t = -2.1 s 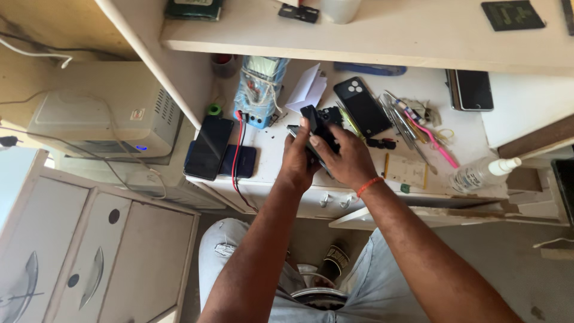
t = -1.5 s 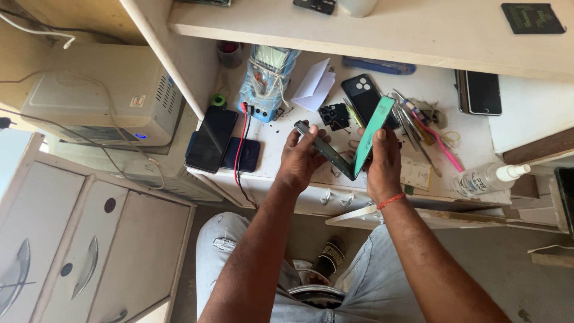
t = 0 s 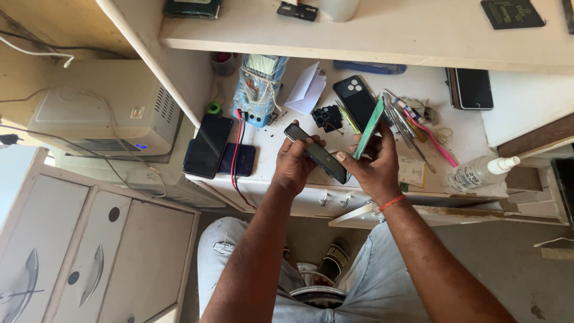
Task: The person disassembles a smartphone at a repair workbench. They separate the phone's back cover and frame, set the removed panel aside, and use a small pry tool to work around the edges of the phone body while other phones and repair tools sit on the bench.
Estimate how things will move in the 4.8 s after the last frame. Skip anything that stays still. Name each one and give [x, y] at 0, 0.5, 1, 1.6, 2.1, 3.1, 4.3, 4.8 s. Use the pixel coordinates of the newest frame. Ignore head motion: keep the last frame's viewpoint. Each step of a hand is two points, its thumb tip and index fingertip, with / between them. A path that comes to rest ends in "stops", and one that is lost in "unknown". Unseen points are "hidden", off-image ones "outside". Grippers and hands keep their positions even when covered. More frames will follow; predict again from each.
phone frame with grey metal plate: [317, 153] [315, 153] [313, 154] [309, 157] [308, 158] [311, 158] [328, 135] [337, 137]
green-backed phone display panel: [369, 129] [380, 126] [438, 106] [362, 158] [362, 145] [375, 125] stops
left hand: [307, 140]/[307, 127] [305, 143]/[302, 127] [304, 143]/[300, 125] [273, 131]/[306, 131] [269, 133]/[305, 129] [272, 132]/[312, 130] [321, 169]/[316, 168] [306, 157]/[310, 157]
right hand: [341, 157]/[373, 118] [345, 155]/[386, 114] [397, 121]/[432, 99] [367, 153]/[359, 153] [365, 141]/[369, 130] [392, 134]/[398, 124] [347, 162]/[347, 164] [343, 169]/[345, 171]

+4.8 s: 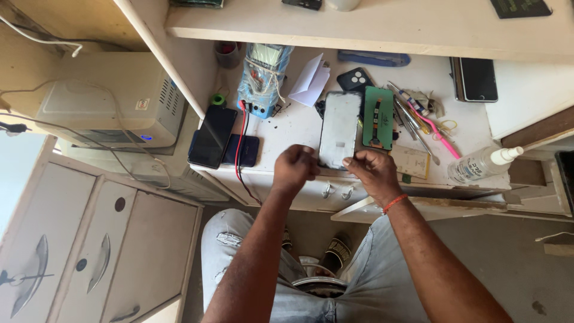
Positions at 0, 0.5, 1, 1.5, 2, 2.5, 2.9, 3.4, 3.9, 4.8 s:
phone frame with grey metal plate: [340, 130] [332, 136] [330, 138] [334, 134] [342, 128] [346, 125] [343, 126] [347, 122] [347, 121] [336, 128]
left hand: [309, 150]/[313, 150] [320, 149]/[317, 152] [318, 150]/[315, 156] [309, 145]/[311, 150] [318, 150]/[319, 157] [323, 155]/[320, 159] [322, 153]/[317, 157] [313, 145]/[317, 153] [321, 155]/[321, 158] [329, 162]/[321, 164]
right hand: [346, 162]/[348, 164] [345, 167]/[348, 169] [345, 167]/[348, 169] [347, 160]/[350, 163] [352, 157]/[353, 157] [354, 154]/[354, 155] [353, 153]/[353, 153] [354, 150]/[355, 153] [353, 152]/[352, 156] [351, 156]/[350, 159]

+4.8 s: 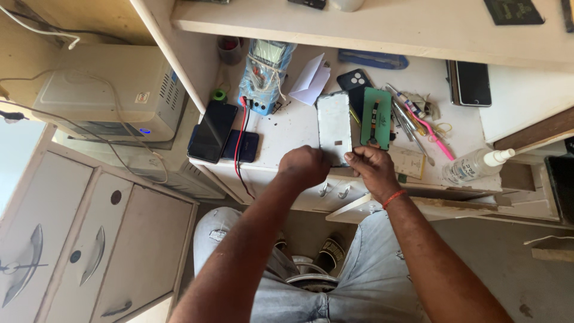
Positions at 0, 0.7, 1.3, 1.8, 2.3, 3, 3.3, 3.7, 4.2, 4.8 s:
phone frame with grey metal plate: [335, 128] [318, 142] stops
flat metal pry tool: hidden hidden [401, 121] [401, 121] [405, 126] [443, 140] [431, 141] [416, 157] [363, 186] [364, 188]
left hand: [326, 162]/[318, 163] [307, 150]/[299, 149] [307, 150]/[294, 153] [305, 152]/[291, 157] [304, 151]/[288, 158] [306, 153]/[294, 154] [310, 151]/[294, 152] [319, 154]/[295, 140] [321, 158]/[304, 130] [320, 158]/[304, 131]
right hand: [348, 156]/[347, 159] [336, 158]/[343, 164] [340, 149]/[343, 154] [402, 135]/[405, 130] [415, 138]/[414, 138] [453, 137]/[456, 133] [428, 134]/[434, 133] [395, 152]/[397, 146] [355, 177]/[359, 175] [355, 178]/[360, 177]

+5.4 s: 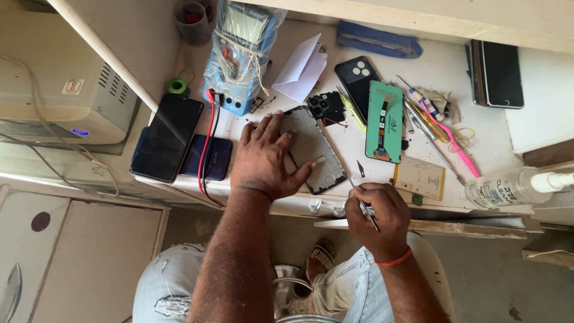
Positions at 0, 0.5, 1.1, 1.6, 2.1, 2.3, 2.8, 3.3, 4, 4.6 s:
flat metal pry tool: [365, 206] [367, 198] [367, 204] [367, 204] [366, 204] [366, 206] [363, 202] [367, 202] [356, 176] [377, 181]
right hand: [355, 193]/[359, 194] [357, 188]/[362, 189] [357, 190]/[362, 191] [355, 191]/[360, 192] [354, 193]/[360, 192] [354, 192]/[360, 193] [352, 188]/[356, 189] [354, 184]/[358, 184] [345, 161]/[348, 161] [364, 153]/[369, 159]

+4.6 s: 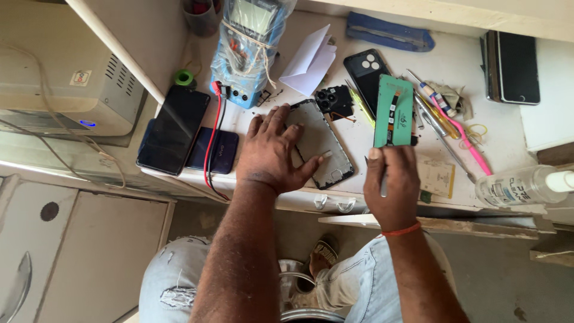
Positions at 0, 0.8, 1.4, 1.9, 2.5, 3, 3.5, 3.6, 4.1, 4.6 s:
flat metal pry tool: [384, 178] [391, 179] [382, 199] [372, 194] [372, 185] [390, 179] [361, 175] [361, 176] [390, 185] [387, 201]
right hand: [372, 149]/[376, 155] [376, 154]/[370, 155] [363, 179]/[366, 175] [357, 180]/[359, 175] [356, 172]/[360, 166] [369, 163]/[370, 152] [350, 158]/[353, 157] [350, 158]/[353, 157] [371, 168]/[375, 168] [359, 188]/[371, 189]

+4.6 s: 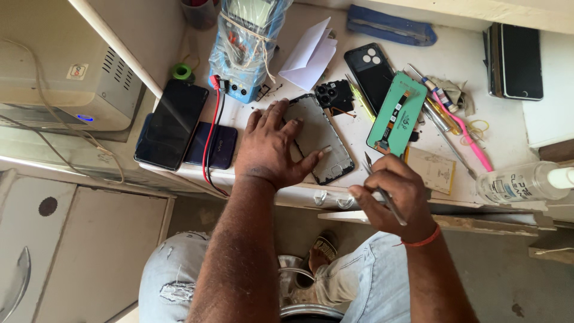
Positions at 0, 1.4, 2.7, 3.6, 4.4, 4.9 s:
flat metal pry tool: [387, 197] [398, 174] [371, 130] [385, 164] [354, 167] [380, 166]
right hand: [359, 184]/[371, 185] [374, 166]/[374, 158] [356, 148]/[362, 148] [382, 161]/[373, 162] [355, 169]/[357, 164] [366, 162]/[378, 163]

